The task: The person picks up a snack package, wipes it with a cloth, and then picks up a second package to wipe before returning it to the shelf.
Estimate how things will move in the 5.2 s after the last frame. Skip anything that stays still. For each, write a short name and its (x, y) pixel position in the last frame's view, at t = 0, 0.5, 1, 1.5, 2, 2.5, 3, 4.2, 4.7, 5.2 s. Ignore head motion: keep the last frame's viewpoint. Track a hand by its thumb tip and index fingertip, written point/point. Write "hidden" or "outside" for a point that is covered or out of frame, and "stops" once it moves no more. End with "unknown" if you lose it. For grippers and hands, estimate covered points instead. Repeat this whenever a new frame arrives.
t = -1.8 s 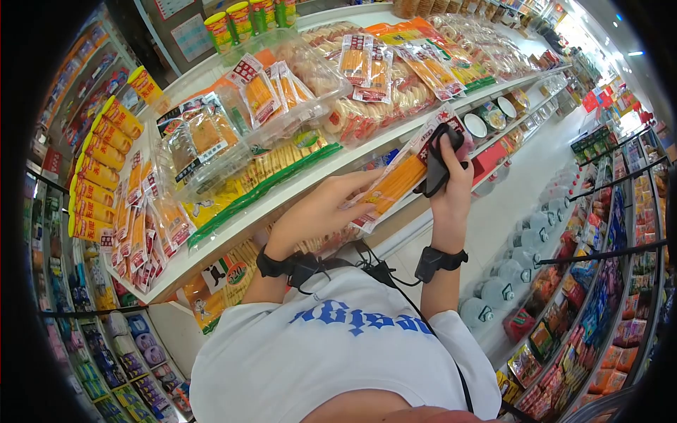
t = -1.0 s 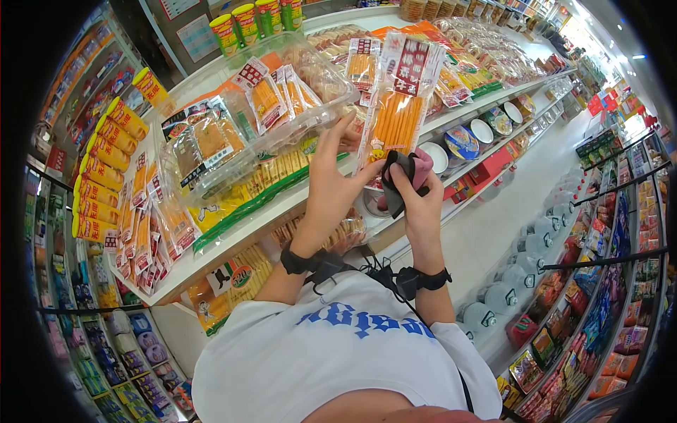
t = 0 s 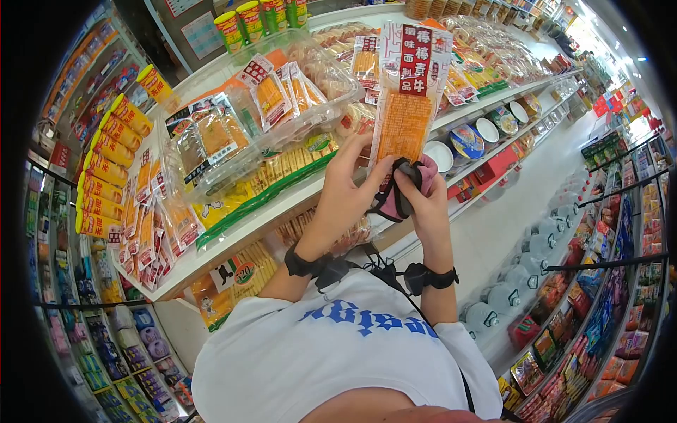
pink and dark gray cloth: (406, 188) (458, 171) (505, 164) (435, 176) (416, 179) (419, 181) (434, 164) (445, 186) (453, 193) (441, 187)
red-labeled packet of orange snack sticks: (407, 106) (422, 175) (396, 145) (405, 133) (385, 132) (324, 149) (387, 92) (468, 79) stops
red-labeled packet of orange snack sticks: (269, 92) (269, 92) (269, 92) (269, 92) (269, 92) (269, 92) (269, 92) (260, 80) (451, 137) (424, 131)
left hand: (393, 161)/(386, 139) (391, 206)/(398, 183) (368, 188)/(369, 167) (369, 183)/(369, 159) (377, 171)/(369, 143) (309, 139)/(362, 122) (297, 137)/(329, 132) (271, 76)/(262, 65) (425, 210)/(436, 203) (411, 167)/(416, 155)
right hand: (399, 172)/(402, 155) (455, 155)/(462, 144) (530, 163)/(521, 149) (427, 170)/(427, 149) (396, 181)/(406, 152) (395, 185)/(403, 149) (422, 146)/(429, 139) (458, 173)/(450, 164) (458, 173)/(436, 156) (433, 170)/(423, 160)

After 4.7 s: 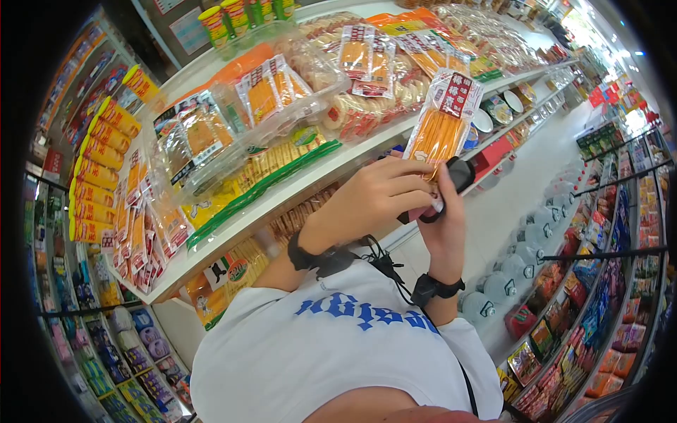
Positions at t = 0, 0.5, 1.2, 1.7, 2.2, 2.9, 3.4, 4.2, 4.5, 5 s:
pink and dark gray cloth: (444, 188) (431, 182) (390, 175) (411, 182) (477, 163) (430, 173) (393, 176) (387, 181) (406, 172) (445, 164)
red-labeled packet of orange snack sticks: (441, 129) (412, 123) (401, 106) (420, 117) (429, 171) (433, 110) (377, 86) (388, 92) (406, 93) (421, 152)
left hand: (414, 207)/(426, 200) (399, 162)/(405, 149) (389, 150)/(385, 132) (402, 158)/(395, 137) (404, 191)/(402, 175) (409, 148)/(402, 129) (394, 121)/(390, 112) (384, 119)/(378, 114) (396, 135)/(390, 121) (406, 177)/(402, 160)
right hand: (449, 167)/(426, 149) (423, 164)/(413, 153) (406, 174)/(398, 150) (399, 179)/(410, 152) (472, 151)/(477, 141) (426, 165)/(427, 149) (392, 183)/(398, 145) (382, 178)/(387, 151) (402, 167)/(406, 149) (442, 154)/(443, 141)

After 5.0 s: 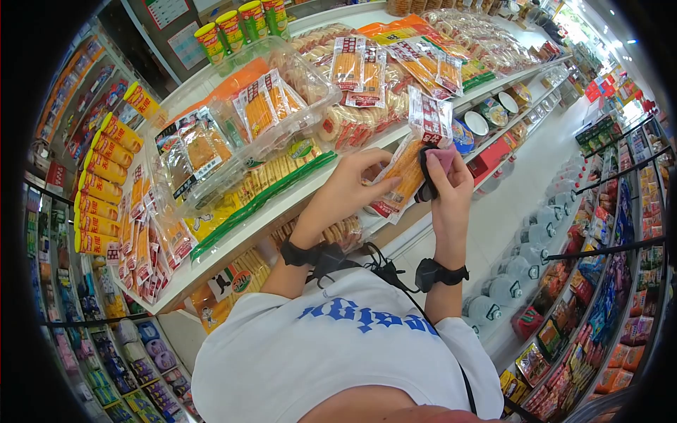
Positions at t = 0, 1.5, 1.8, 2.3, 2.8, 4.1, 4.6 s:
pink and dark gray cloth: (436, 169) (450, 170) (446, 165) (431, 185) (445, 190) (429, 142) (392, 170)
red-labeled packet of orange snack sticks: (410, 159) hidden (391, 145) (415, 162) (421, 164) (426, 45) (426, 45)
right hand: (432, 159)/(433, 146) (461, 167)/(449, 144) (471, 165)/(458, 139) (440, 164)/(432, 162) (475, 166)/(462, 158) (454, 122)/(442, 117) (430, 161)/(435, 134)

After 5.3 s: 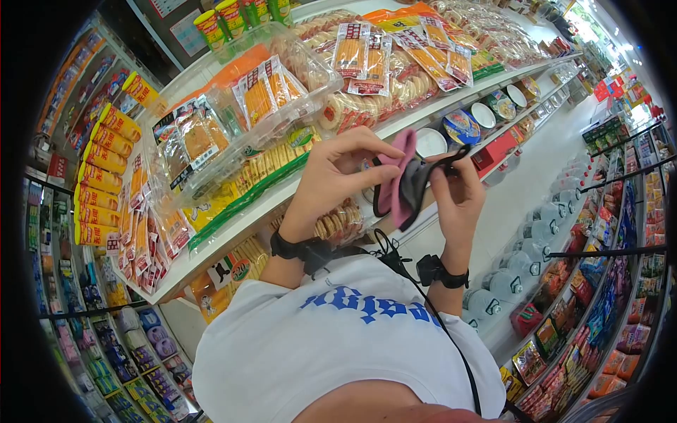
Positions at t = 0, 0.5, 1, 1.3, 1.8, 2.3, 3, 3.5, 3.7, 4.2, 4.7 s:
pink and dark gray cloth: (407, 182) (380, 176) (392, 210) (422, 184) (394, 173) (414, 172) (422, 169) (428, 175) (430, 176) (428, 165) (454, 170)
red-labeled packet of orange snack sticks: (258, 96) (258, 96) (258, 96) (258, 96) (258, 96) (258, 96) (258, 96) (258, 96) (251, 91) (260, 31) (456, 114)
left hand: (392, 174)/(395, 147) (368, 129)/(369, 109) (405, 185)/(414, 145) (393, 151)/(390, 154) (374, 121)/(407, 138) (397, 157)/(409, 143) (293, 81)/(284, 65) (289, 91)/(278, 110) (283, 81)/(274, 111) (262, 73)/(245, 53) (411, 177)/(448, 140)
right hand: (431, 171)/(437, 157) (456, 161)/(479, 132) (393, 200)/(393, 173) (439, 163)/(436, 152) (397, 220)/(384, 202) (450, 153)/(448, 153) (449, 161)/(446, 146) (456, 167)/(457, 149) (457, 167)/(457, 150) (464, 161)/(448, 143) (482, 196)/(461, 147)

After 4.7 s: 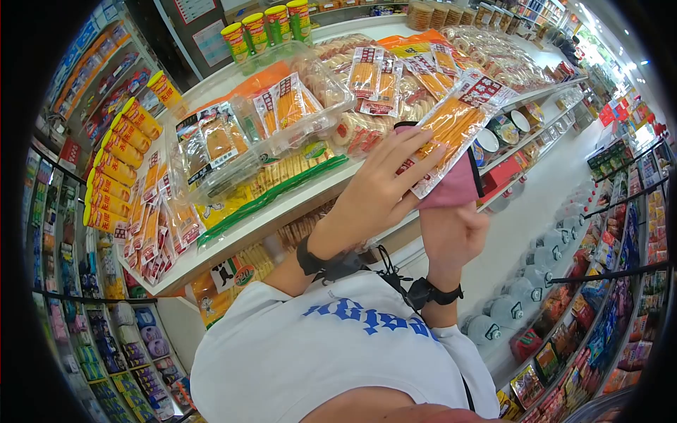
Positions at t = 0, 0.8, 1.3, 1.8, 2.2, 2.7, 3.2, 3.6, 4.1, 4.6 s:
pink and dark gray cloth: (450, 178) (454, 181) (478, 172) (485, 173) (483, 167) (446, 178) (466, 169) (492, 171) (423, 169) (453, 181)
red-labeled packet of orange snack sticks: (453, 129) (483, 145) (462, 162) (451, 168) (421, 125) (452, 151) (448, 171) (434, 150) (427, 110) (440, 155)
left hand: (412, 184)/(444, 150) (411, 171)/(404, 140) (420, 212)/(411, 202) (417, 208)/(419, 197) (403, 174)/(402, 159) (422, 196)/(422, 178) (421, 205)/(416, 191) (403, 189)/(404, 159) (420, 164)/(412, 122) (414, 179)/(419, 178)
right hand: (475, 201)/(457, 157) (454, 176)/(459, 162) (486, 166)/(487, 152) (487, 161)/(493, 149) (506, 172)/(500, 154) (435, 164)/(441, 155) (471, 152)/(479, 145) (518, 166)/(507, 151) (428, 175)/(422, 153) (452, 158)/(454, 155)

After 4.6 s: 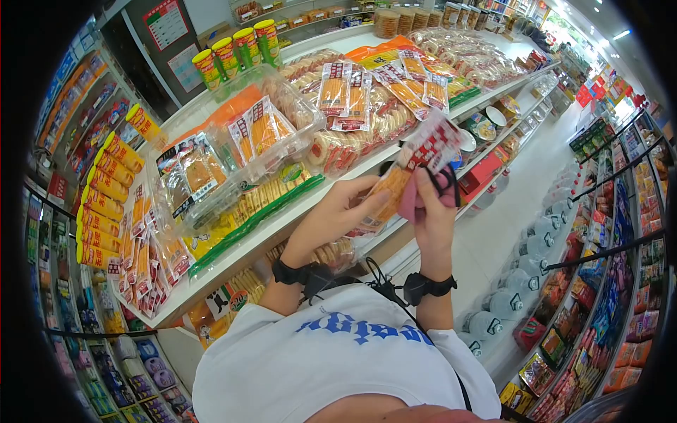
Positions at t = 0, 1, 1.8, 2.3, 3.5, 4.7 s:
pink and dark gray cloth: (426, 190) (430, 180) (434, 183) (418, 197) (406, 196) (427, 174)
red-labeled packet of orange snack sticks: (407, 169) (415, 115) (331, 150) (342, 153) (374, 122) (364, 131)
left hand: (387, 194)/(393, 192) (381, 168)/(374, 152) (363, 165)/(360, 152) (369, 158)/(368, 150) (380, 162)/(386, 150) (368, 157)/(374, 149)
right hand: (423, 168)/(425, 165) (404, 171)/(416, 152) (422, 174)/(425, 165) (409, 177)/(406, 175) (407, 184)/(414, 171) (416, 187)/(415, 177)

